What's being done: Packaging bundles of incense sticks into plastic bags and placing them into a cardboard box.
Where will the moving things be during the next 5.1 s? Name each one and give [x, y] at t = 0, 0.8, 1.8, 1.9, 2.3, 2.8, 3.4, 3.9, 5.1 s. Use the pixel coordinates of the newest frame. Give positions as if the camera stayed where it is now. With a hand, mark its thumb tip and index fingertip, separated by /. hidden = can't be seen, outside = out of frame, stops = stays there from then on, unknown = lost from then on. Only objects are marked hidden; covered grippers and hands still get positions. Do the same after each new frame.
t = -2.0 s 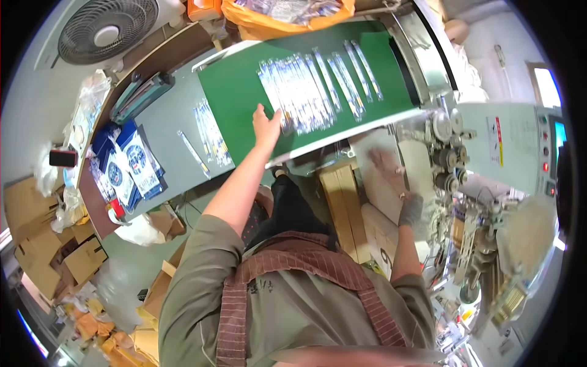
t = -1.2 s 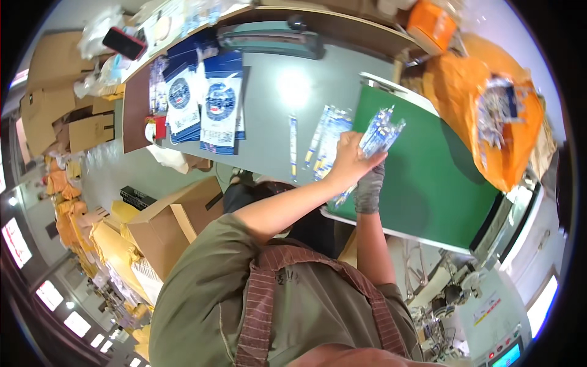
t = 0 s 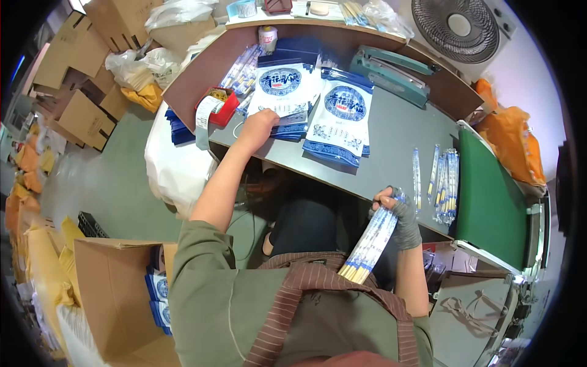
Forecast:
bundle of wrapped sticks: [371, 239] [368, 210] [425, 233] [420, 225] [382, 210] [376, 212] [417, 176] hidden hidden
bundle of wrapped sticks: [446, 185] [446, 185] [446, 185] [446, 185] [446, 185] [446, 185] [446, 185] [446, 185] [452, 144]
blue and white plastic bag: [280, 89] [280, 88] [386, 136] [391, 142] [385, 136] [383, 135] [418, 162] [424, 125] [380, 119]
left hand: [275, 123]/[276, 118] [294, 101]/[291, 99] [376, 177]/[384, 171] [383, 188]/[391, 179] [373, 172]/[373, 172] [378, 168]/[378, 164] [427, 151]/[432, 145] [437, 78]/[438, 75] [465, 156]/[438, 127]
right hand: [386, 198]/[380, 198] [375, 172]/[368, 173] [438, 200]/[433, 196] [430, 193]/[424, 187] [385, 176]/[383, 174] [375, 179]/[378, 175] [426, 165]/[442, 155] [460, 114]/[464, 108] [448, 147]/[444, 142]

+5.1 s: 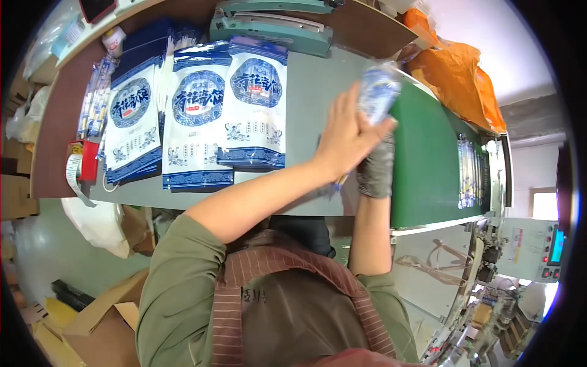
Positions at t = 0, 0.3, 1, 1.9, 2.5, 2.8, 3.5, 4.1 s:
bundle of wrapped sticks: [371, 110] [371, 147] [268, 243] [302, 251] [342, 266] [345, 269] [312, 235] [301, 262]
blue and white plastic bag: [132, 115] [132, 115] [125, 119] [218, 118] [331, 143] [345, 156] [318, 126] [326, 187]
left hand: [392, 131]/[346, 87] [357, 188]/[355, 120] [132, 167]/[130, 159] [260, 158]/[259, 154] [314, 196]/[321, 190] [300, 192]/[316, 188] [309, 183]/[315, 176] [285, 253]/[291, 224]
right hand: [366, 116]/[360, 105] [360, 159]/[396, 104] [261, 195]/[256, 180] [310, 206]/[300, 197] [359, 231]/[352, 218] [361, 230]/[352, 217] [312, 191]/[314, 180] [309, 258]/[321, 239]

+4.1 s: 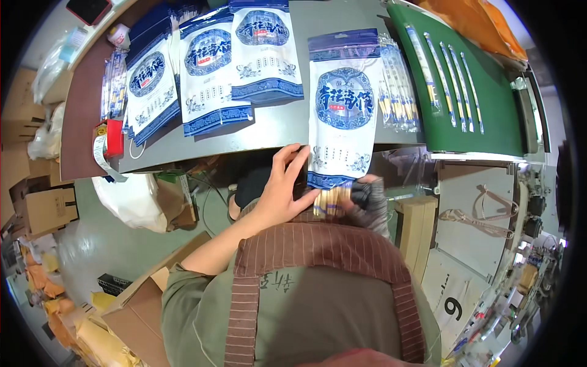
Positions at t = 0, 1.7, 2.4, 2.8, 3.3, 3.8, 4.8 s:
blue and white plastic bag: [343, 108] outside [235, 14] [246, 25] [279, 35] [274, 154] hidden
left hand: [315, 190]/[315, 153] outside [248, 75]/[246, 43] [249, 70]/[249, 58] [267, 86]/[269, 67] [304, 211]/[293, 197] [159, 340]/[157, 339]
right hand: [342, 194]/[352, 172] outside [297, 46]/[286, 38] [320, 62]/[315, 52] [337, 76]/[332, 73] [315, 74]/[275, 96] [311, 148]/[315, 146]

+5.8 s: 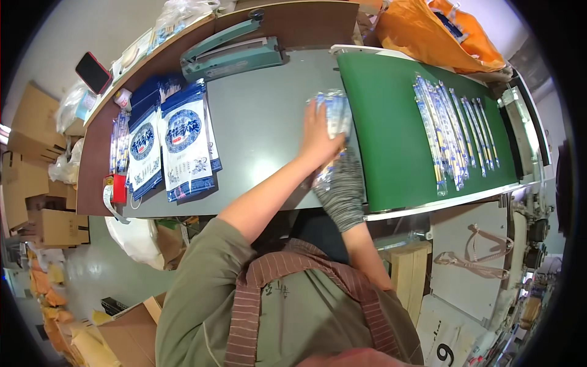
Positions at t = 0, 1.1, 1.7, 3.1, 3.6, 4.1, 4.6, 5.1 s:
bundle of wrapped sticks: [333, 133] [255, 133] [239, 216] [268, 227] [268, 229] [266, 245] [262, 175] [266, 154]
blue and white plastic bag: [143, 149] [143, 149] [143, 149] [219, 162] [207, 177] [260, 176] [255, 114] [256, 100]
left hand: [340, 134]/[316, 103] [268, 164]/[259, 118] [171, 194]/[165, 181] [262, 185]/[264, 185] [246, 186]/[247, 182] [247, 240]/[245, 219] [246, 188]/[244, 159] [234, 132]/[236, 121]
right hand: [317, 171]/[336, 149] [214, 152]/[245, 85] [224, 177]/[228, 179] [266, 187]/[265, 187] [248, 187]/[250, 186] [276, 246]/[291, 216] [283, 167]/[288, 142] [291, 128]/[289, 116]

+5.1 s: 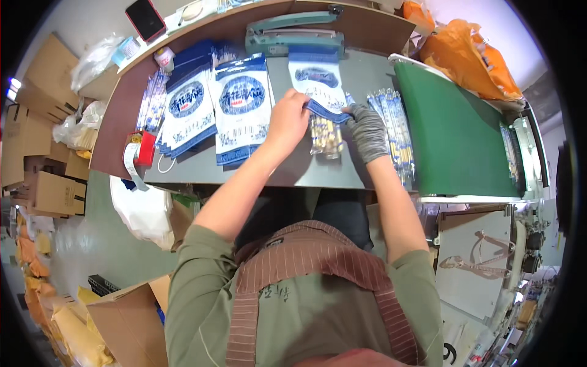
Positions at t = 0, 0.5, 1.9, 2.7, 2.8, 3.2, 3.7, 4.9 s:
bundle of wrapped sticks: [326, 133] [332, 89] hidden hidden hidden hidden hidden hidden
bundle of wrapped sticks: [393, 131] [393, 131] [390, 84] [312, 193] [304, 193] [297, 190] [314, 193] [342, 206]
blue and white plastic bag: [317, 83] [332, 76] [295, 104] stops
blue and white plastic bag: [187, 106] [187, 106] [187, 106] [187, 106] [187, 106] [184, 102] [200, 93] [351, 127]
left hand: [303, 105]/[306, 95] [271, 11]/[278, 12] [407, 103]/[377, 76] [305, 197]/[305, 184] [241, 164]/[238, 146] [193, 136]/[188, 134] [233, 98]/[231, 96] [325, 159]/[326, 155]
right hand: [349, 114]/[349, 104] [382, 34]/[385, 28] [386, 110]/[384, 103] [319, 158]/[313, 158] [312, 153]/[310, 155] [308, 149]/[307, 151] [328, 152]/[323, 155] [334, 161]/[333, 160]

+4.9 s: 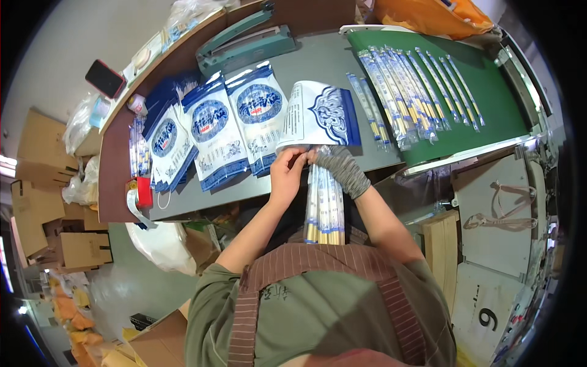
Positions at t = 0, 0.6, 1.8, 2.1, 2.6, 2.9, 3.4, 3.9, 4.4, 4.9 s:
bundle of wrapped sticks: [325, 200] [311, 209] [310, 110] [264, 89] hidden hidden hidden hidden hidden hidden
bundle of wrapped sticks: [404, 94] [404, 94] [404, 94] [404, 94] [404, 94] [404, 94] [404, 94] [404, 94] [347, 98] [303, 100]
blue and white plastic bag: [316, 117] [289, 131] [327, 109] [274, 70] [257, 104] [281, 108] [202, 243] [192, 338] hidden hidden
left hand: [304, 156]/[305, 152] [284, 172]/[284, 167] [236, 122]/[245, 107] [196, 29]/[200, 35] [268, 164]/[265, 144] [250, 118]/[249, 107] [179, 292]/[181, 262] [193, 342]/[195, 332] [160, 322]/[147, 322] [320, 105]/[288, 88]
right hand: [310, 156]/[311, 156] [293, 178]/[293, 170] [353, 113]/[348, 72] outside [297, 142]/[289, 132] [326, 107]/[300, 125] [193, 235]/[200, 228] [171, 285]/[165, 269] [363, 113]/[378, 93] [368, 105]/[392, 105]

